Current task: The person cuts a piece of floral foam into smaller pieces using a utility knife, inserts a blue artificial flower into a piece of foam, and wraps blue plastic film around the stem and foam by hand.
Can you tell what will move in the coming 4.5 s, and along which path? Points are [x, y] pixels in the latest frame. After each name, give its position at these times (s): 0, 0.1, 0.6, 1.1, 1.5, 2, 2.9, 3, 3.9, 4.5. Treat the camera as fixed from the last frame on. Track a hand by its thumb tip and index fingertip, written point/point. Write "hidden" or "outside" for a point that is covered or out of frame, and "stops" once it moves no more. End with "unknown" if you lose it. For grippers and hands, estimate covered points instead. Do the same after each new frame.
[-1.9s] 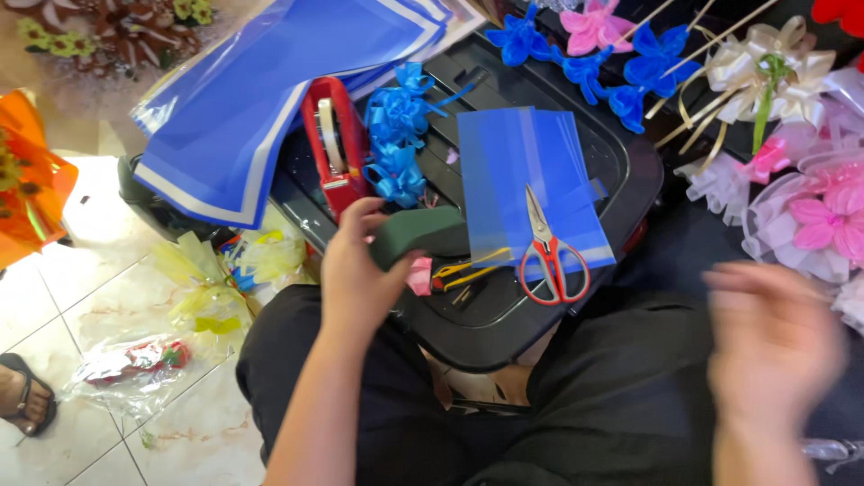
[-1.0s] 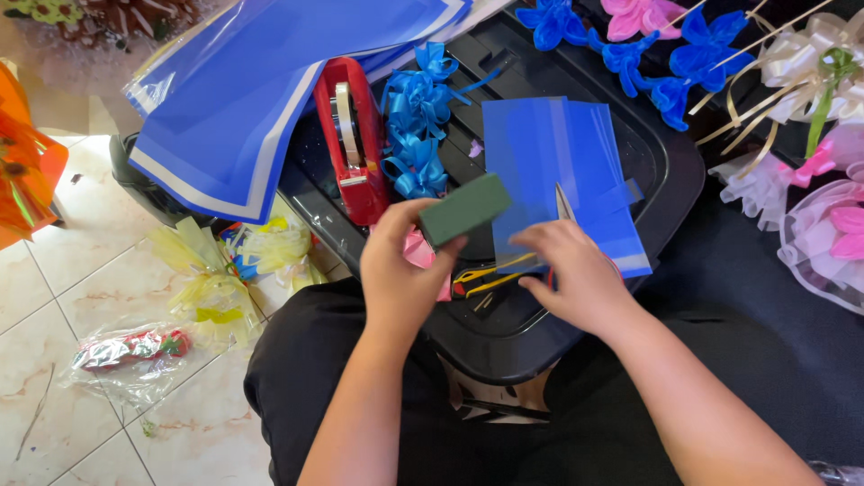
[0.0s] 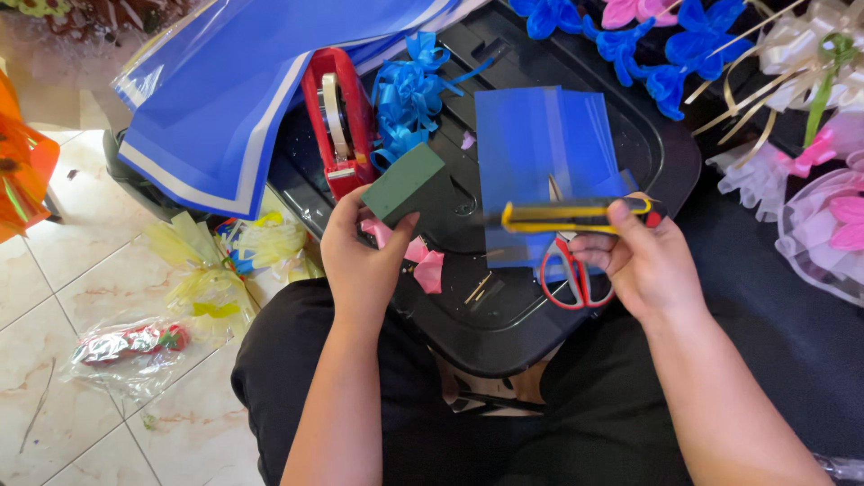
green floral foam block: [404, 185] [401, 184] [435, 194] [456, 206] stops
yellow and black utility knife: [578, 216] [572, 209] [569, 222] [562, 246] [552, 260] [524, 260] [519, 261] [518, 262] [512, 269] [504, 269]
left hand: [416, 220]/[380, 190] [414, 217]/[380, 187] [439, 225]/[408, 192] [461, 239]/[433, 199] stops
right hand: [612, 207]/[614, 210] [612, 211]/[614, 217] [574, 240]/[563, 229] [572, 231]/[561, 253] [546, 260]/[542, 248] [525, 279]/[525, 254] [520, 282]/[524, 252] [521, 282]/[526, 254] [520, 289]/[525, 271] [516, 290]/[520, 273]

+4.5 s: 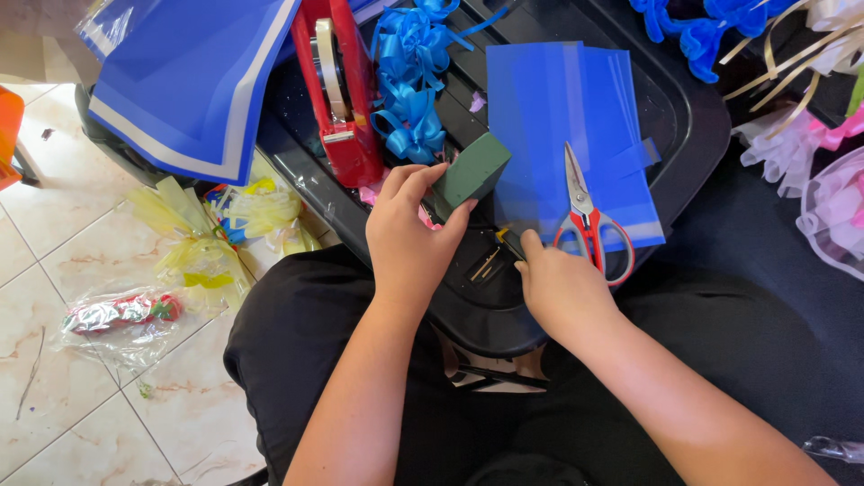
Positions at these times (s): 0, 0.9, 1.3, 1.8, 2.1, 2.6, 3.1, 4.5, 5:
green floral foam block: [468, 173] [414, 167] [424, 164] [431, 162] [430, 162] [436, 166] [432, 167] [433, 166] [428, 160]
yellow and black utility knife: [513, 244] [520, 249] [573, 254] [587, 231] [579, 226] [589, 230] [599, 221] [622, 231] [669, 128]
left hand: [472, 205]/[447, 169] [422, 165]/[390, 143] [434, 169]/[402, 140] [440, 168]/[409, 137] [439, 168]/[408, 138] [446, 170]/[414, 140] [439, 171]/[409, 142] [438, 176]/[409, 144] [442, 181]/[415, 140]
right hand: [525, 267]/[530, 248] [525, 273]/[533, 259] [553, 230]/[547, 270] [550, 229]/[545, 250] [549, 242]/[540, 236] [543, 231]/[536, 224] [567, 215]/[541, 189] [562, 276]/[539, 190] [661, 137]/[668, 119]

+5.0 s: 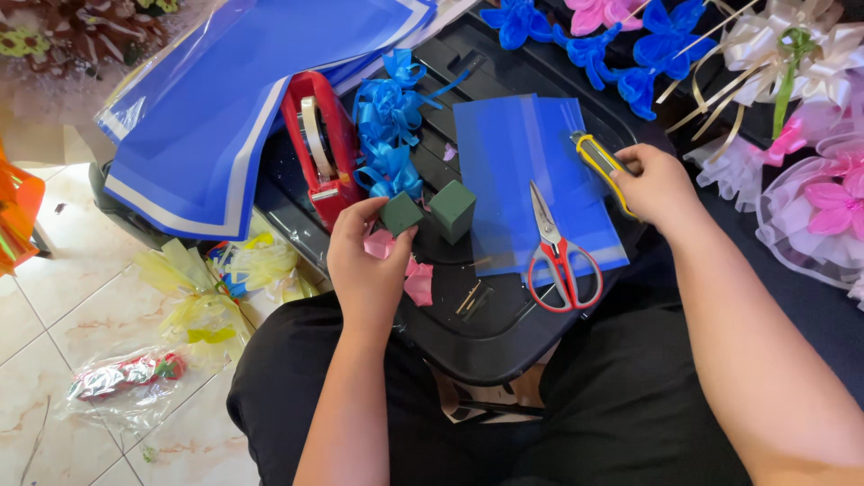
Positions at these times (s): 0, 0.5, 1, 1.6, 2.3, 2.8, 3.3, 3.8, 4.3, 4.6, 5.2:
green floral foam block: [400, 215] [406, 212] [408, 206] [402, 213] [398, 215] [475, 208] [545, 212] [549, 227] [514, 222] stops
blue artificial flower on wooden stem: hidden hidden hidden [693, 105] [644, 192] [655, 260] outside [861, 232] [707, 179] [630, 179] [337, 152]
left hand: [414, 232]/[387, 199] [420, 230]/[391, 199] [415, 224]/[392, 198] [410, 230]/[387, 204] [413, 229]/[380, 198] [485, 230]/[448, 187] [544, 231]/[532, 187] [556, 247]/[537, 210] [562, 250]/[553, 210] [569, 254]/[575, 253] [543, 259]/[555, 225]
right hand: [616, 174]/[620, 158] [620, 159]/[627, 146] [703, 75]/[700, 58] [715, 86]/[718, 86] [609, 197]/[607, 187] [620, 274]/[622, 238] [807, 259]/[818, 274] [787, 198]/[805, 215] [612, 212]/[618, 211] [581, 243]/[585, 228] [555, 238]/[533, 245]

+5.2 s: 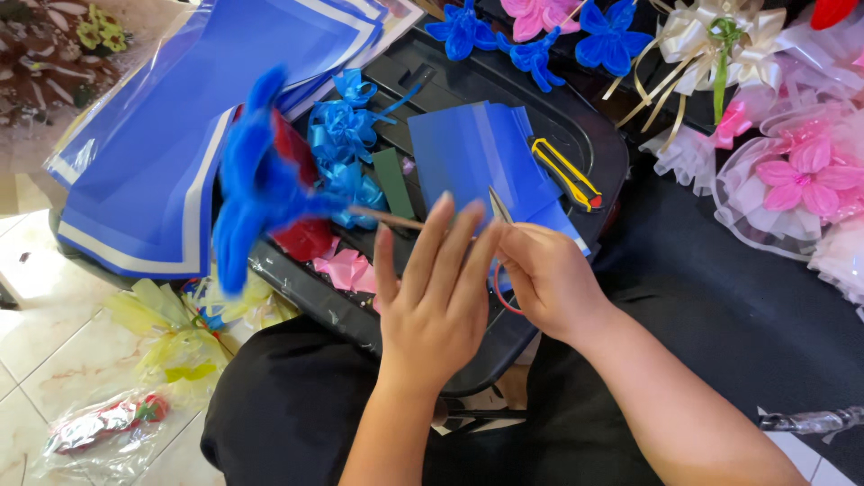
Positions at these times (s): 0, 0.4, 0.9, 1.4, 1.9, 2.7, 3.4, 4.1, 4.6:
green floral foam block: [452, 236] [452, 236] [452, 236] [452, 236] [452, 236] [452, 236] [452, 236] [451, 237] [472, 217]
blue artificial flower on wooden stem: [263, 182] [259, 295] [269, 306] [287, 345] [279, 277] [362, 273] [478, 181] [683, 120] [749, 233]
left hand: [480, 268]/[488, 233] [472, 258]/[463, 245] [464, 258]/[456, 251] [461, 252]/[449, 264] [471, 276]/[472, 279] [506, 295]/[540, 277] [567, 321]/[576, 307] [457, 251]/[436, 237] [460, 245]/[454, 215]
right hand: [499, 243]/[481, 252] [483, 254]/[480, 261] [481, 255]/[471, 259] [468, 254]/[461, 254] [492, 264]/[477, 284] [676, 199]/[676, 165] [523, 269]/[518, 268] [565, 180]/[569, 179] [578, 215]/[580, 213]

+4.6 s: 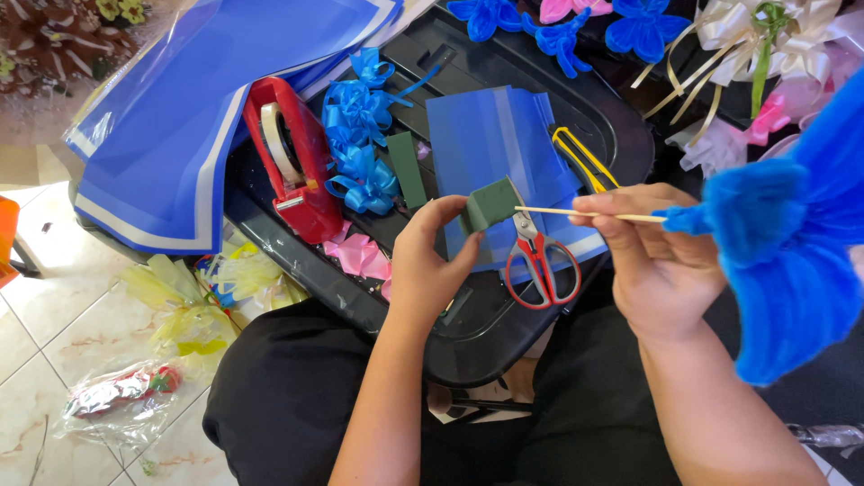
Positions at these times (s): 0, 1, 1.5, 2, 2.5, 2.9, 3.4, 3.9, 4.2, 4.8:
green floral foam block: [489, 207] [493, 218] [492, 217] [496, 218] [497, 218] [500, 219] [499, 220] [496, 221] [498, 222] [505, 224]
blue artificial flower on wooden stem: [790, 236] [635, 298] [614, 315] [614, 306] [604, 316] [611, 302] [656, 274] [678, 270] [664, 274] [642, 284]
left hand: [474, 235]/[470, 204] [490, 240]/[482, 206] [488, 240]/[478, 207] [489, 240]/[481, 207] [491, 242]/[483, 207] [492, 242]/[485, 205] stops
right hand: [602, 209]/[604, 207] [544, 257]/[525, 236] [557, 245]/[540, 217] [558, 279]/[542, 244] [560, 283]/[545, 244] [550, 280]/[535, 240] [540, 266]/[544, 232] [547, 248]/[563, 231] [539, 243]/[557, 223] [520, 251]/[537, 231]

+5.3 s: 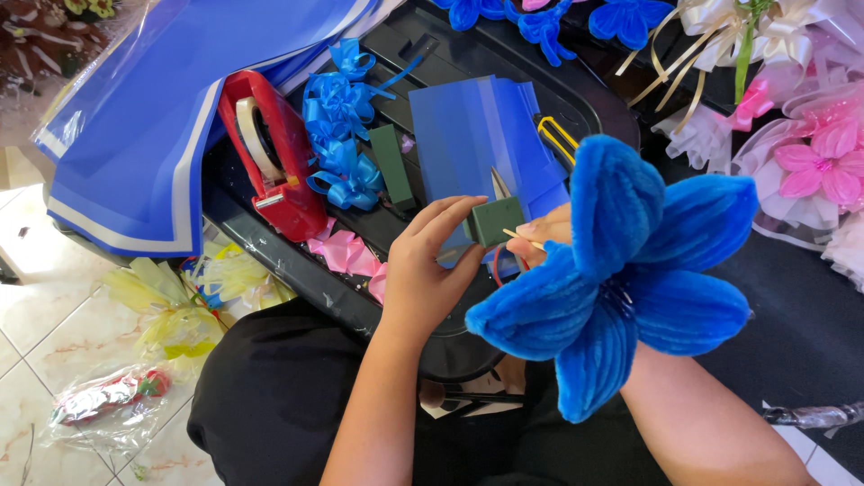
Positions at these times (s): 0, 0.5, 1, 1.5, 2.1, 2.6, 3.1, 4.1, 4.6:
blue artificial flower on wooden stem: [614, 281] [613, 275] [593, 261] [560, 255] [548, 224] [538, 230] [528, 223] [518, 232] [496, 224]
left hand: [484, 242]/[485, 198] [485, 243]/[484, 198] [491, 241]/[483, 199] [493, 244]/[486, 199] [482, 244]/[480, 205] [481, 241]/[482, 206] [480, 243]/[479, 226] [484, 244]/[480, 219] [469, 236]/[462, 205]
right hand: [508, 238]/[524, 217] [500, 244]/[516, 223] [505, 249]/[518, 229] [543, 265]/[552, 251] [554, 274]/[559, 263] [566, 277]/[570, 267] [567, 278]/[569, 271] [529, 243]/[527, 239] [521, 205]/[499, 200]

